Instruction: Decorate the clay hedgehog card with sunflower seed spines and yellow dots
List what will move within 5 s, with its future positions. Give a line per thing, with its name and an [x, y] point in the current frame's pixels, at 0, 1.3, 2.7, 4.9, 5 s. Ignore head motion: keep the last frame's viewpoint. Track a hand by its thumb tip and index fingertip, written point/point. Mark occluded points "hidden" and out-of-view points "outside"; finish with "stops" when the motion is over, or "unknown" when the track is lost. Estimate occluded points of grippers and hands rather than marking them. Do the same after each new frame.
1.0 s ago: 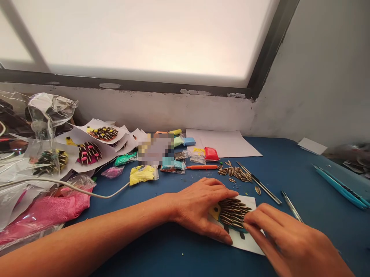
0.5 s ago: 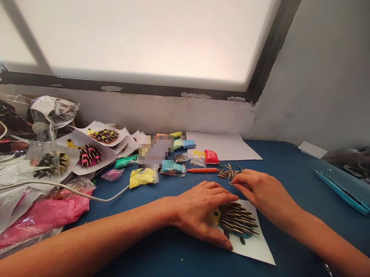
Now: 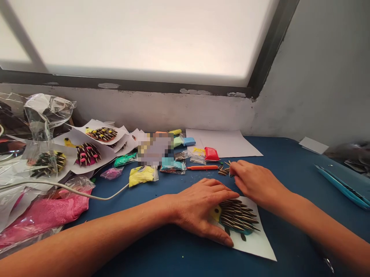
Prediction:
right hand: [239, 175]/[233, 178] [239, 171]/[232, 174] [265, 184]/[265, 194] unknown

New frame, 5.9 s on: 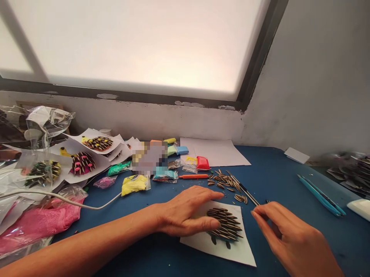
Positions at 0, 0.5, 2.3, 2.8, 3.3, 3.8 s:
clear bag with purple bits: hidden hidden hidden [201, 183] [202, 170] [166, 200]
left hand: [220, 228]/[225, 198] [204, 148]/[209, 161] outside/[335, 2] [216, 146]/[219, 153] [179, 192]/[182, 194] [150, 198]/[157, 203]
right hand: [258, 212]/[255, 217] [253, 212]/[250, 215] [138, 224]/[135, 241] [210, 177]/[209, 177] [205, 165]/[206, 163] [209, 181]/[201, 180]

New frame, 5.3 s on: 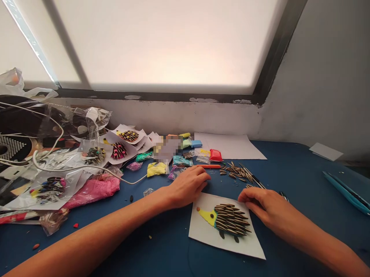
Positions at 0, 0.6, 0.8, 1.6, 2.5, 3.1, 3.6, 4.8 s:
left hand: [205, 181]/[209, 182] [223, 207]/[229, 186] [222, 256]/[233, 191] [220, 263]/[233, 200] [224, 255]/[230, 194] [230, 252]/[233, 192] [226, 201]/[229, 183] [238, 185]/[241, 178]
right hand: [243, 200]/[239, 208] [246, 194]/[236, 199] [246, 196]/[235, 204] [243, 201]/[230, 208] [248, 193]/[240, 196] [246, 187]/[240, 190] [245, 188]/[243, 195] [247, 178]/[245, 189]

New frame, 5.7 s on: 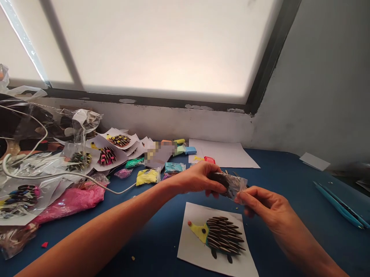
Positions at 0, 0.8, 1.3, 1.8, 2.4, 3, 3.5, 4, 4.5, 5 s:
small bag of black clay: [230, 185] [228, 184] [236, 181] [229, 182] [203, 175] [195, 170] [189, 166] hidden hidden hidden
bag of teal clay: [175, 167] [175, 167] hidden hidden [183, 145] [189, 163] [182, 151] [175, 162] stops
clear bag with orange bits: hidden hidden hidden hidden [191, 156] [194, 178] [193, 176] [194, 175] [188, 176] [177, 180]
left hand: [229, 193]/[223, 188] [225, 183]/[219, 182] [188, 166]/[193, 163] [173, 170]/[181, 162] [189, 148]/[186, 142] [194, 170]/[197, 161] [187, 156]/[187, 146] [192, 176]/[197, 168] [192, 172]/[198, 169] [179, 159]/[186, 154]
right hand: [239, 190]/[236, 203] [234, 191]/[236, 206] [238, 186]/[238, 196] [234, 190]/[234, 196] [208, 177]/[207, 186] [227, 193]/[224, 196] [231, 194]/[228, 196] [234, 194]/[228, 195] [233, 198]/[228, 198] [231, 208]/[232, 220]

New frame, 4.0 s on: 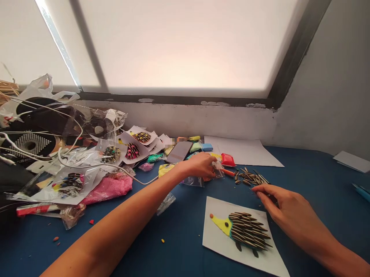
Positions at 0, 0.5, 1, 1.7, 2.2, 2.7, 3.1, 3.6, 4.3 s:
clear bag with orange bits: [215, 171] [212, 171] [207, 173] stops
clear bag of yellow dots: [216, 157] [216, 157] [216, 157] [219, 159] [226, 149] [256, 179] [252, 177] [265, 183] [269, 184]
left hand: [212, 172]/[215, 165] [211, 168]/[216, 166] [197, 155]/[204, 151] [220, 159]/[219, 154] [225, 147]/[224, 148] [255, 166]/[255, 164] [243, 164]/[242, 164] [264, 189]/[259, 187] [262, 178]/[257, 177]
right hand: [258, 192]/[251, 193] [258, 196]/[251, 196] [255, 206]/[256, 218] [251, 203]/[252, 216] [251, 193]/[247, 199] [258, 181]/[256, 192] [260, 180]/[256, 187] [261, 179]/[260, 193] [267, 181]/[266, 183]

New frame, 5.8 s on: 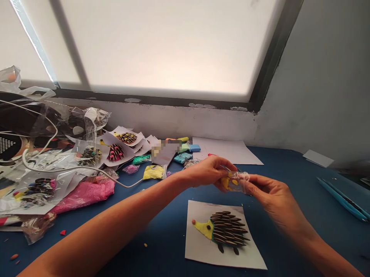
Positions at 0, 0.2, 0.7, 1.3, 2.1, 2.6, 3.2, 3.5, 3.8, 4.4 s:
left hand: [234, 176]/[239, 174] [235, 182]/[234, 171] [236, 181]/[233, 174] [238, 189]/[239, 178] [235, 185]/[233, 170] [232, 183]/[235, 175] [234, 176]/[235, 174] [236, 180]/[235, 179] [234, 177]/[231, 175] [234, 182]/[232, 181]

